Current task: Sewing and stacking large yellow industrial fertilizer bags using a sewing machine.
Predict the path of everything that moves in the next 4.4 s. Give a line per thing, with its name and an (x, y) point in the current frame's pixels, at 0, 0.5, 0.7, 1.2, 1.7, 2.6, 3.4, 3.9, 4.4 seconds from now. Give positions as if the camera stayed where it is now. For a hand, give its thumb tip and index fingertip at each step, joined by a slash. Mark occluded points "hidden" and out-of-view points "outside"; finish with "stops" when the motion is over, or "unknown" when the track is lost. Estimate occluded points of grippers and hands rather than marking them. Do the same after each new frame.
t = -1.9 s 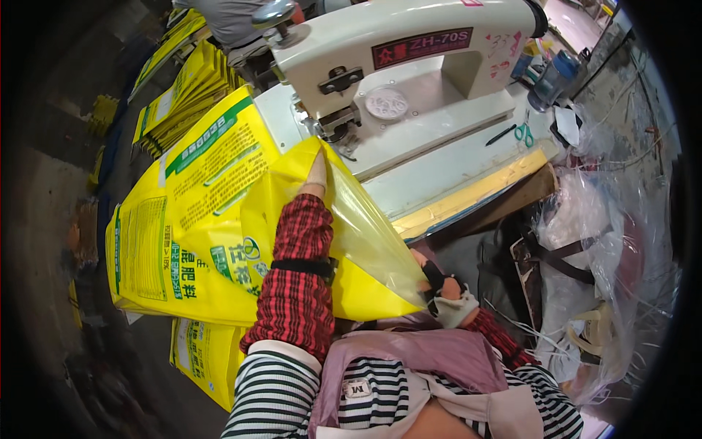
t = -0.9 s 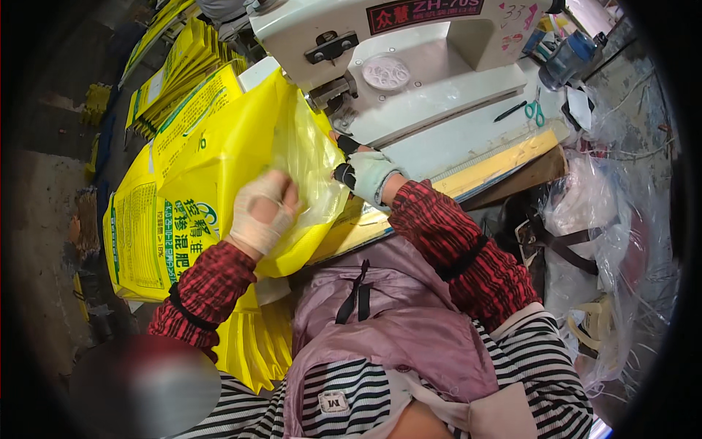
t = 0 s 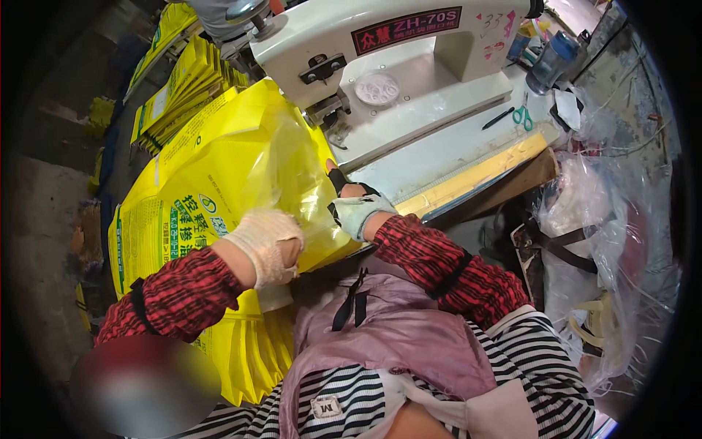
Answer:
yellow fertilizer bag: (214, 198) (215, 196) (200, 192) (209, 152) (202, 154) (218, 179) (226, 213) (224, 204) (224, 197)
left hand: (290, 262)/(281, 253) (319, 283)/(312, 275) (302, 248)/(293, 245) (278, 184)/(270, 180) (311, 230)/(301, 213) (308, 299)/(299, 294) (306, 242)/(298, 238) (304, 215)/(298, 201) (318, 195)/(306, 196)
right hand: (337, 208)/(333, 179) (326, 196)/(348, 216) (318, 162)/(333, 167) (322, 143)/(334, 175) (336, 204)/(351, 160) (330, 198)/(334, 166) (342, 245)/(337, 240) (352, 247)/(349, 241) (358, 246)/(348, 245)

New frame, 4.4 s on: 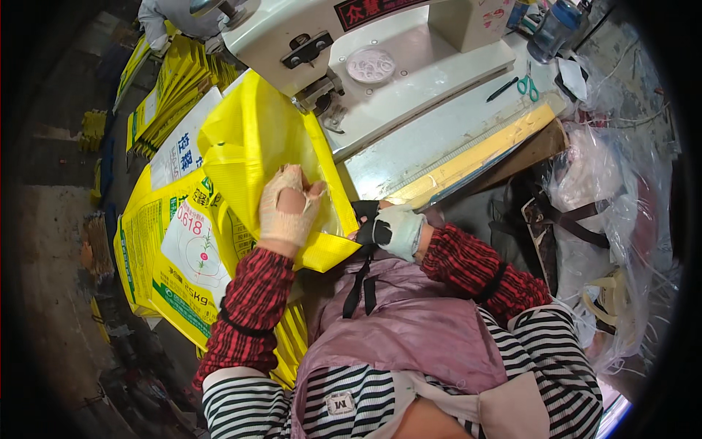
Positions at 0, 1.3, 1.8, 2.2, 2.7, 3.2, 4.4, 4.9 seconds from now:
yellow fertilizer bag: (219, 198) (188, 177) (163, 203) (155, 210) (178, 242) (202, 245) (209, 294) (176, 401)
left hand: (318, 185)/(306, 187) (325, 176)/(317, 172) (352, 211)/(348, 189) (204, 253)/(212, 239) (168, 283)/(168, 273) (192, 295)/(194, 283) (294, 358)/(304, 349) outside
right hand: (365, 233)/(355, 233) (343, 168)/(349, 172) (268, 159)/(273, 157) (296, 94)/(295, 94) (303, 254)/(309, 246) (295, 345)/(285, 337) (328, 225)/(335, 199) (198, 325)/(208, 320)

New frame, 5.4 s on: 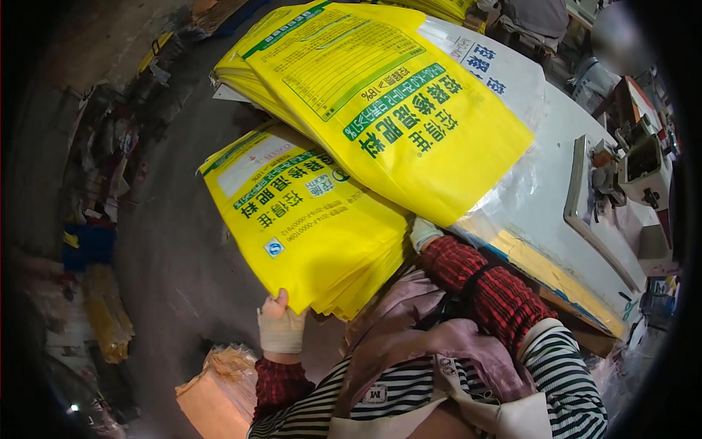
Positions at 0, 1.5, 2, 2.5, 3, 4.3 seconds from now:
yellow fertilizer bag: (296, 209) (328, 217) stops
yellow fertilizer bag: (378, 104) (418, 112) (414, 106) (424, 100) (415, 117) (389, 159)
left hand: (278, 290)/(281, 278) (494, 189)/(488, 188) (480, 164)/(473, 167) (492, 156)/(494, 160) (453, 227)/(442, 219) (479, 305)/(489, 292)
right hand: (411, 232)/(413, 227) (496, 202)/(497, 198) (513, 189)/(506, 202) (500, 216)/(508, 192) (517, 182)/(520, 181) (504, 214)/(507, 202)

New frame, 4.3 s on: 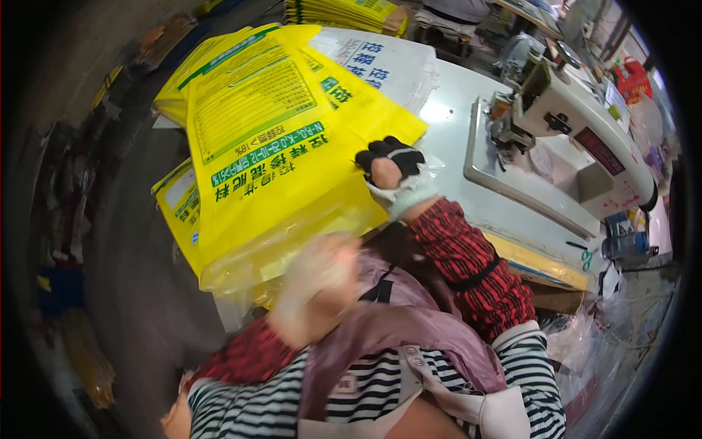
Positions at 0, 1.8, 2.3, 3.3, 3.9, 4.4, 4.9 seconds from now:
yellow fertilizer bag: (269, 154) (388, 122) (397, 102) (402, 105) (415, 99) (410, 102) (417, 82)
left hand: (349, 259)/(355, 244) (484, 146)/(474, 146) (413, 156)/(406, 147) (444, 256)/(443, 249) (453, 237)/(454, 228) (437, 241)/(445, 233) (473, 175)/(486, 168)
right hand: (367, 174)/(369, 163) (449, 273)/(452, 255) (477, 168)/(475, 173) (450, 198)/(453, 201) (450, 195)/(453, 197) (452, 202)/(457, 196) (450, 174)/(458, 174)

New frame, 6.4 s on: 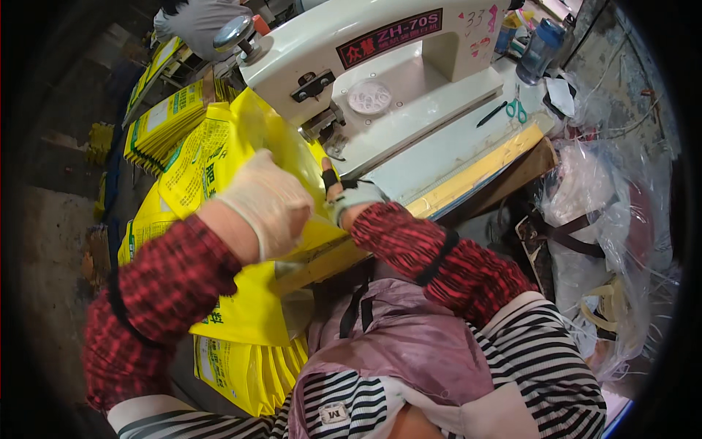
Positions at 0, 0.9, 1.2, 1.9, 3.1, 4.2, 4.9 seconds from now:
yellow fertilizer bag: (203, 198) (227, 200) (223, 216) (220, 241) (217, 243) (225, 242) (193, 186)
left hand: (301, 241)/(290, 234) (361, 283)/(358, 272) (350, 290)/(349, 278) (306, 234)/(295, 219) (308, 195)/(298, 188) (372, 245)/(354, 232) (304, 168)/(296, 168)
right hand: (328, 178)/(345, 184) (342, 222)/(341, 197) (339, 203)/(341, 183) (339, 239)/(333, 236) (356, 245)/(354, 238) (339, 206)/(343, 205) (350, 187)/(350, 192)

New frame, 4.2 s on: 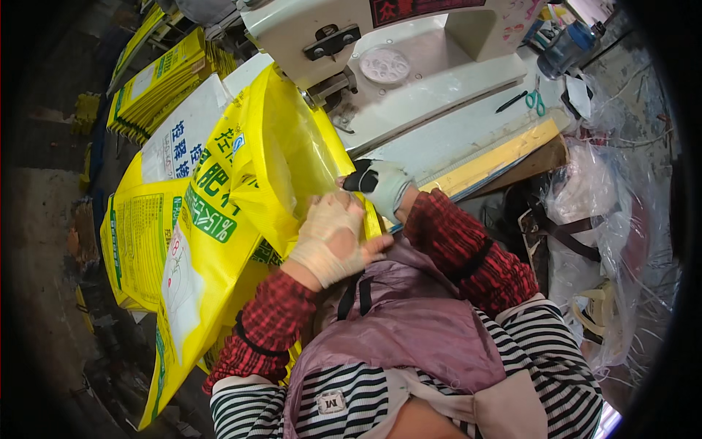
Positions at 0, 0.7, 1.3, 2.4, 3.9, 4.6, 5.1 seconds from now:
yellow fertilizer bag: (214, 225) (177, 158) (157, 192) (192, 239) (214, 272) (207, 278) (211, 289)
left hand: (384, 234)/(363, 218) (307, 138)/(297, 138) (252, 230)/(261, 223) (202, 295)/(205, 285) (270, 197)/(229, 190) (261, 221)/(224, 206) (293, 359)/(294, 348)
right hand: (346, 186)/(350, 184) (359, 165)/(359, 169) (227, 114)/(240, 97) (301, 343)/(298, 335) (343, 231)/(333, 224) (345, 251)/(331, 241) (340, 243)/(328, 213)

